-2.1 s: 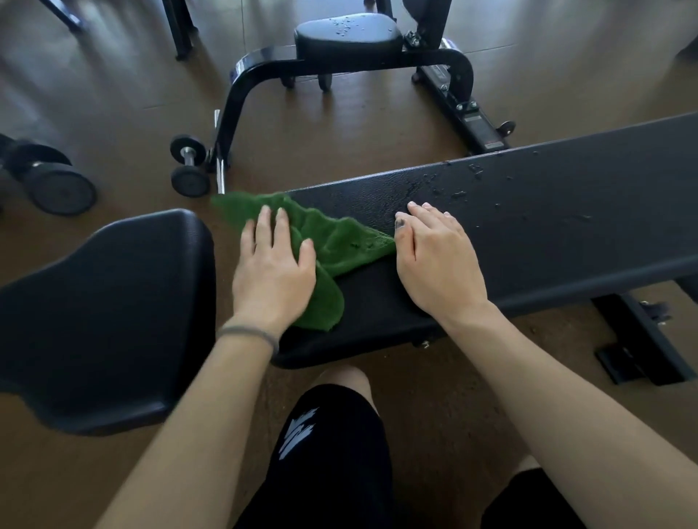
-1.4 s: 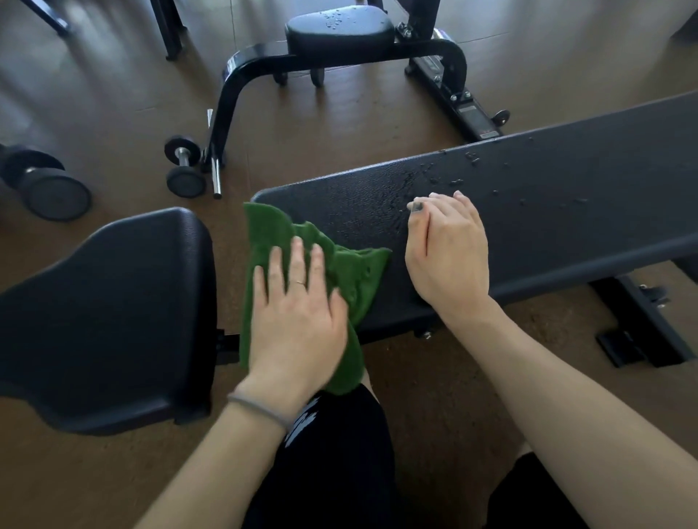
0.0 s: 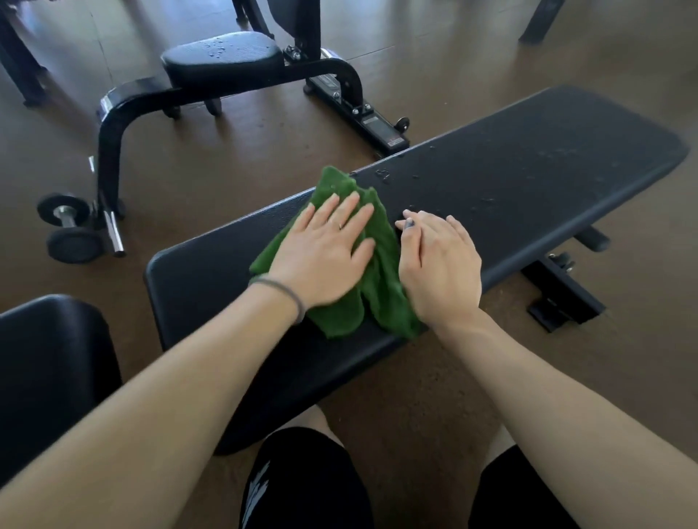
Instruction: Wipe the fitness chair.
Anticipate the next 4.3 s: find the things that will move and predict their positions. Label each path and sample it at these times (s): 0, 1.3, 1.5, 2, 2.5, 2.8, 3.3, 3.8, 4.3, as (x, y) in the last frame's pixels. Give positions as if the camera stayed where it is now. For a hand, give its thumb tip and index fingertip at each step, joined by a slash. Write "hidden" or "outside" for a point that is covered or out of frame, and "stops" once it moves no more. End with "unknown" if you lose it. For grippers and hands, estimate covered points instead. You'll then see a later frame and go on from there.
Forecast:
green cleaning cloth: (340, 251) (366, 221) (384, 194) (369, 252) (404, 280) (463, 247) (485, 224) (498, 226) (459, 163)
left hand: (371, 232)/(367, 195) (393, 204)/(390, 170) (392, 170)/(377, 158) (414, 235)/(405, 195) (452, 300)/(444, 240) (506, 256)/(490, 205) (521, 207)/(503, 172) (533, 213)/(501, 180) (482, 139)/(464, 118)
right hand: (421, 223)/(405, 223) (466, 208)/(443, 214) (468, 209)/(446, 214) (482, 208)/(454, 214) (520, 228)/(515, 208) (530, 222)/(513, 207) (551, 148)/(537, 169) (561, 147)/(543, 170) (564, 145)/(545, 170)

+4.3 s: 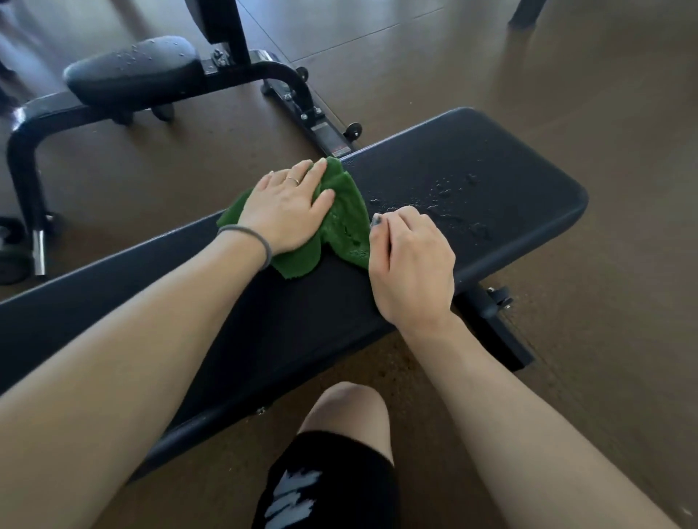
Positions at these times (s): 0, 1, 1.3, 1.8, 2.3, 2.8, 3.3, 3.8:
green cleaning cloth: (311, 216) (333, 253) (366, 236) (423, 211) (468, 217) (479, 215) (510, 207) (476, 220)
left hand: (330, 190)/(320, 160) (369, 254)/(383, 208) (400, 249)/(409, 200) (464, 218)/(465, 175) (512, 228)/(511, 179) (530, 225)/(531, 176) (567, 216)/(577, 169) (515, 222)/(529, 182)
right hand: (388, 215)/(383, 238) (471, 200)/(458, 226) (472, 203)/(472, 204) (512, 192)/(489, 192) (554, 190)/(547, 171) (573, 176)/(559, 163) (609, 188)/(569, 173) (557, 166)/(553, 175)

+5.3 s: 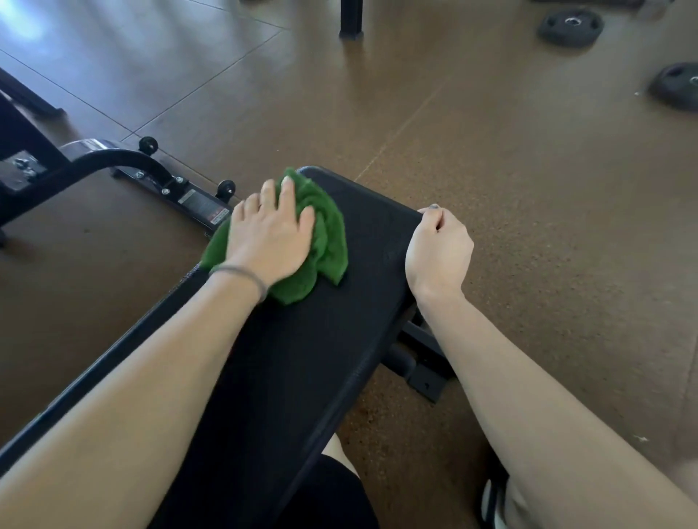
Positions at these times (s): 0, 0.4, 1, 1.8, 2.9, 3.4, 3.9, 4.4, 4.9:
green cleaning cloth: (289, 235) (309, 288) (391, 265) (387, 261) hidden hidden outside outside outside
left hand: (308, 207)/(283, 181) (351, 258)/(333, 214) (432, 282)/(435, 225) (437, 240)/(430, 204) unknown
right hand: (441, 213)/(415, 214) (442, 208)/(414, 211) (463, 199)/(428, 212) (438, 185)/(428, 197) unknown

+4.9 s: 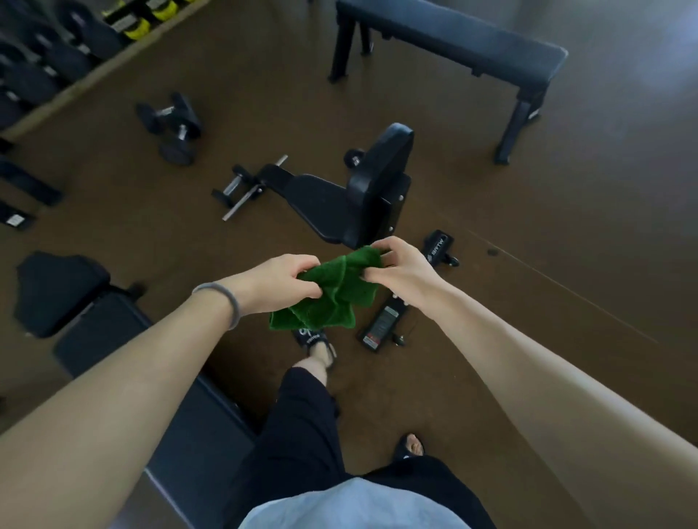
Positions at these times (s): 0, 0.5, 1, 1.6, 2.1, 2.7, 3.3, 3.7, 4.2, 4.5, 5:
green cleaning cloth: (333, 289) (243, 173) (268, 138) (316, 170) (322, 192) (321, 192) (317, 194) (345, 199) (338, 193) (315, 185) (315, 185)
left hand: (323, 288)/(333, 286) (247, 165)/(250, 163) (272, 132)/(270, 136) (304, 188)/(309, 181) (321, 201)/(334, 194) (318, 199)/(333, 195) (315, 201)/(330, 199) (345, 198)/(358, 195) (344, 186)/(351, 188) (320, 178)/(325, 180) (321, 178)/(327, 180)
right hand: (362, 273)/(367, 249) (303, 186)/(321, 183) (314, 162)/(331, 169) (332, 197)/(345, 197) (336, 211)/(346, 210) stops

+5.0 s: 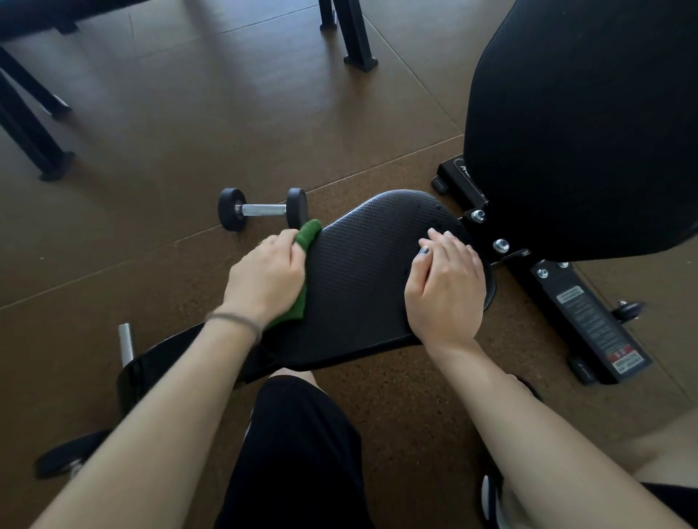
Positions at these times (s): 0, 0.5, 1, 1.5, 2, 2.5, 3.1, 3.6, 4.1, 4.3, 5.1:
green cleaning cloth: (294, 273) (298, 292) (377, 293) (421, 285) (437, 228) (433, 220) (338, 315) (466, 286) (420, 292) (444, 284) (327, 285)
left hand: (295, 243)/(299, 241) (339, 309)/(333, 272) (384, 342)/(403, 301) (431, 315)/(452, 281) (454, 211)/(452, 207) (460, 238)/(461, 221) (335, 367)/(361, 326) (455, 327)/(494, 297) (423, 334)/(449, 293) (430, 336)/(451, 293) (340, 297)/(339, 256)
right hand: (432, 250)/(426, 242) (432, 250)/(424, 240) (490, 254)/(483, 236) (500, 254)/(476, 243) (509, 262)/(480, 250) (544, 284)/(516, 273) (503, 263)/(472, 257) (524, 267)/(472, 266) (495, 259)/(456, 258) (500, 251)/(461, 257) (493, 259)/(481, 263)

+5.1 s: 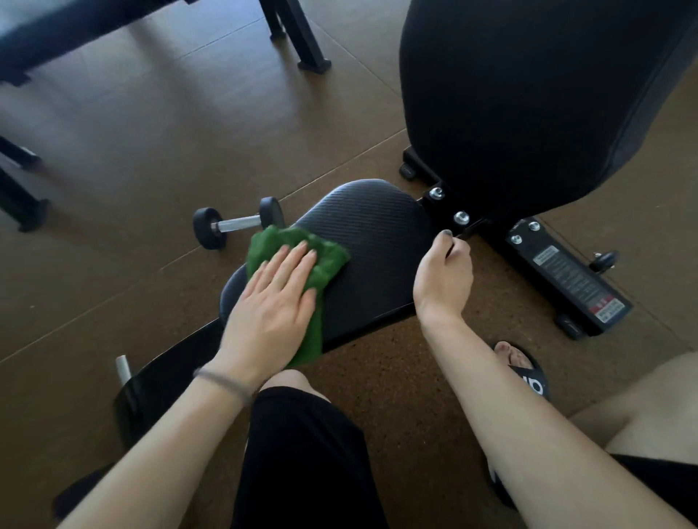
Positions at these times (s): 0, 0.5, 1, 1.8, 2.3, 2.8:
green cleaning cloth: (294, 281) (298, 268) (270, 290) (563, 110) (591, 54) (595, 34)
left hand: (307, 290)/(303, 252) (315, 267)/(308, 235) (288, 282)/(287, 270) (536, 51)/(566, 51) (582, 22)/(581, 13) outside
right hand: (449, 230)/(443, 237) (449, 236)/(446, 240) (490, 210)/(499, 201) outside outside outside

